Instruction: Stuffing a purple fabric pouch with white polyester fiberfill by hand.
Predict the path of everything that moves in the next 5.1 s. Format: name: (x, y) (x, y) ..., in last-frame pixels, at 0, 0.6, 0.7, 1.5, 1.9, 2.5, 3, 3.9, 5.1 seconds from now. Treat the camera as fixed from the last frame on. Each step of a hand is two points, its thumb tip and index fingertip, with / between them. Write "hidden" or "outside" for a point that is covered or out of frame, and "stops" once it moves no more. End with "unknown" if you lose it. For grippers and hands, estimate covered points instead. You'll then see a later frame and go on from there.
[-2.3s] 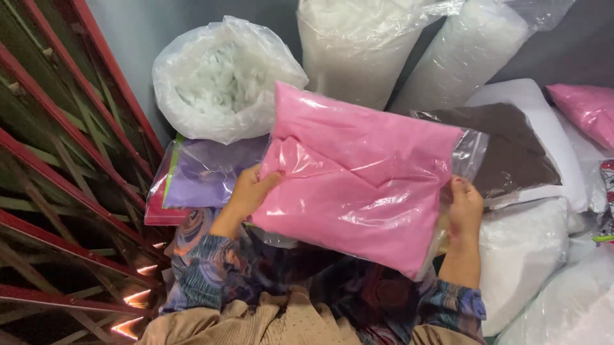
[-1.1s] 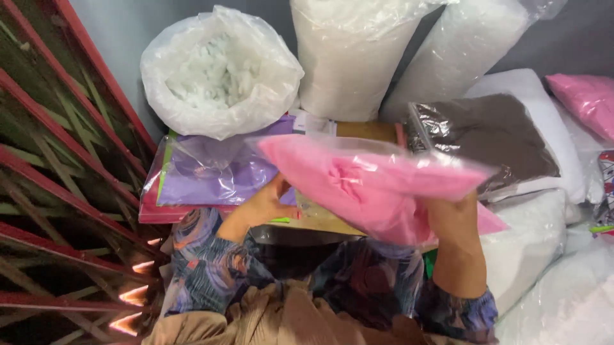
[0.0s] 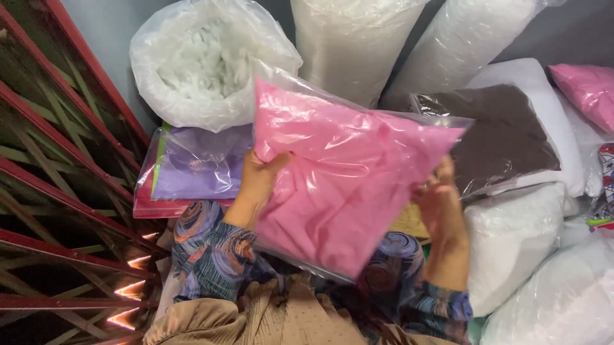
pink cushion in clear zip bag: (341, 172) (337, 153) (343, 152) (342, 185) (369, 177) (521, 128) (506, 135) (504, 143) (336, 178)
left hand: (289, 159)/(285, 141) (297, 125)/(277, 94) (303, 111)/(272, 83) (307, 174)/(294, 166) (320, 167)/(321, 163) (483, 93)/(476, 75) (461, 93)/(445, 101) (471, 92)/(461, 94) (335, 171)/(326, 155)
right hand: (444, 187)/(438, 147) (408, 152)/(414, 151) (405, 138)/(413, 134) (372, 191)/(389, 193) (431, 183)/(427, 171) (543, 169)/(549, 169) (542, 162)/(544, 166) (544, 160)/(570, 165) (339, 174)/(349, 158)

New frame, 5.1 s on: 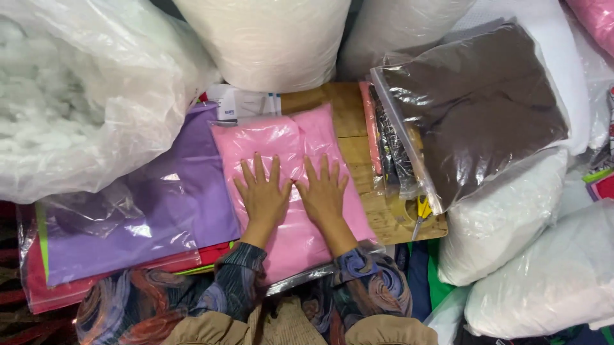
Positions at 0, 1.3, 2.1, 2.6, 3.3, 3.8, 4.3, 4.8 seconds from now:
pink cushion in clear zip bag: (293, 192) (343, 171) (484, 122) (542, 77) (520, 73) (402, 117) stops
left hand: (290, 184)/(276, 162) (302, 167)/(300, 141) (456, 68)/(469, 50) (519, 41)/(517, 33) (506, 48)/(495, 18) (491, 137)/(496, 100) (224, 238)/(213, 212) (225, 236)/(207, 214)
right hand: (297, 184)/(306, 159) (393, 211)/(399, 174) (464, 187)/(506, 160) (541, 110)/(581, 97) (522, 68)/(563, 52) (492, 106)/(531, 73) (243, 228)/(242, 195) (240, 221)/(234, 214)

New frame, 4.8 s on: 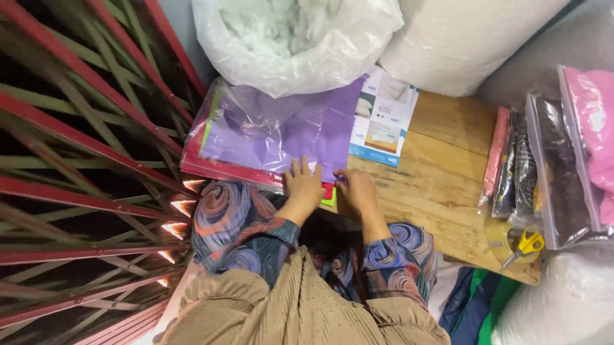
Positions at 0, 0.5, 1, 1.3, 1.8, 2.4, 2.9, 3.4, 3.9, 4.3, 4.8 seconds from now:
purple fabric pouch: (283, 129) (283, 127) (318, 127) (307, 125) (307, 126) (344, 117) (374, 141) (378, 161) (418, 156) (442, 160) (410, 167)
left hand: (325, 190)/(317, 165) (331, 175)/(323, 156) (331, 175)/(314, 144) (333, 154)/(339, 137) (340, 138)/(347, 131) (335, 106)/(331, 108) (359, 107)/(357, 114) (388, 147)/(394, 138) (377, 119)/(371, 100) (415, 193)/(418, 158) (395, 158)/(401, 149)
right hand: (338, 185)/(335, 177) (348, 174)/(343, 170) (386, 162)/(383, 158) (366, 160)/(363, 157) (380, 144)/(373, 145) (363, 82)/(352, 74) (387, 196)/(378, 191) (409, 181)/(414, 160) (487, 154)/(476, 145) (513, 157)/(507, 144) (451, 155)/(497, 132)

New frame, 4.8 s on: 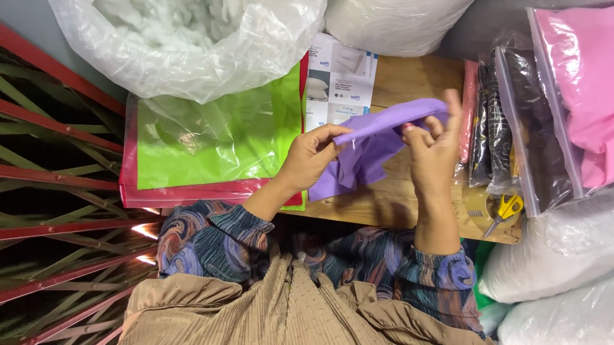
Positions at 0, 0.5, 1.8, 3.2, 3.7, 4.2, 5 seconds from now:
purple fabric pouch: (369, 144) (366, 143) (351, 142) (362, 127) (369, 101) (343, 119) (340, 110)
left hand: (346, 145)/(351, 133) (344, 146)/(349, 153) (304, 116)/(305, 120) (275, 93)/(278, 89) (270, 94)/(271, 97) (278, 138)/(274, 134) (263, 126)/(255, 127)
right hand: (409, 127)/(454, 93) (350, 145)/(363, 123) (410, 120)/(411, 119) (486, 115)/(493, 116) (475, 122)/(493, 108) (412, 147)/(418, 123) (425, 126)/(431, 127)

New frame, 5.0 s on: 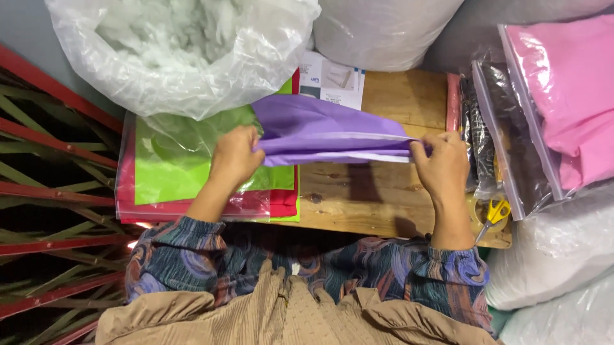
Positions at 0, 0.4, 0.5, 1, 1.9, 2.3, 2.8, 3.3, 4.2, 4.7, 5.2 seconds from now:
purple fabric pouch: (331, 134) (345, 140) (338, 135) (326, 145) (329, 173) (360, 178) (343, 189) (356, 176) (347, 187) (329, 179) (336, 181)
left hand: (258, 152)/(250, 153) (286, 148)/(292, 145) (277, 117)/(291, 120) (293, 156)/(287, 134) (278, 164)/(287, 150) (284, 182)/(291, 176) (291, 186)/(289, 170) (287, 186)/(293, 185) (275, 173)/(283, 172) (275, 166)/(281, 169) (277, 164)/(284, 166)
right hand: (413, 147)/(419, 148) (430, 148)/(432, 140) (427, 164)/(423, 150) (408, 149)/(393, 153) (399, 179)/(397, 178) (436, 171)/(424, 161) (417, 193)/(409, 190) (416, 171)/(410, 167) (418, 192)/(402, 184) (399, 188)/(390, 177) (413, 191)/(404, 168)

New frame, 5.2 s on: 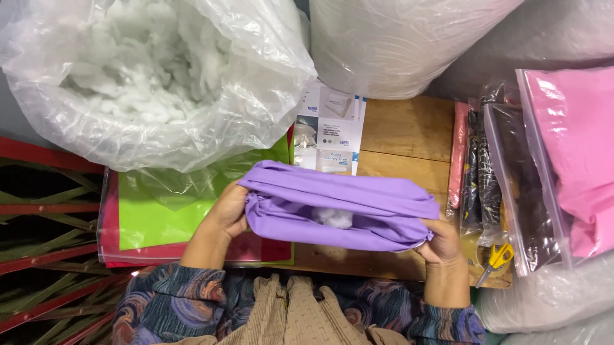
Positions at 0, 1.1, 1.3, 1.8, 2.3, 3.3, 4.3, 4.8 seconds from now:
purple fabric pouch: (338, 206) (346, 210) (348, 198) (351, 201) (358, 209) (355, 210) (366, 219) (357, 219)
left hand: (274, 188)/(282, 187) (270, 190)/(276, 180) (270, 184)/(277, 159) (280, 200)/(298, 182) (299, 222)/(321, 199) (282, 198)/(303, 207) (293, 208)/(297, 200) (286, 213)/(290, 199)
right hand: (420, 219)/(411, 192) (419, 230)/(417, 188) (429, 206)/(431, 171) (422, 211)/(420, 189) (419, 219)/(415, 192) (424, 222)/(411, 217) (451, 242)/(448, 200) (452, 234)/(445, 227)

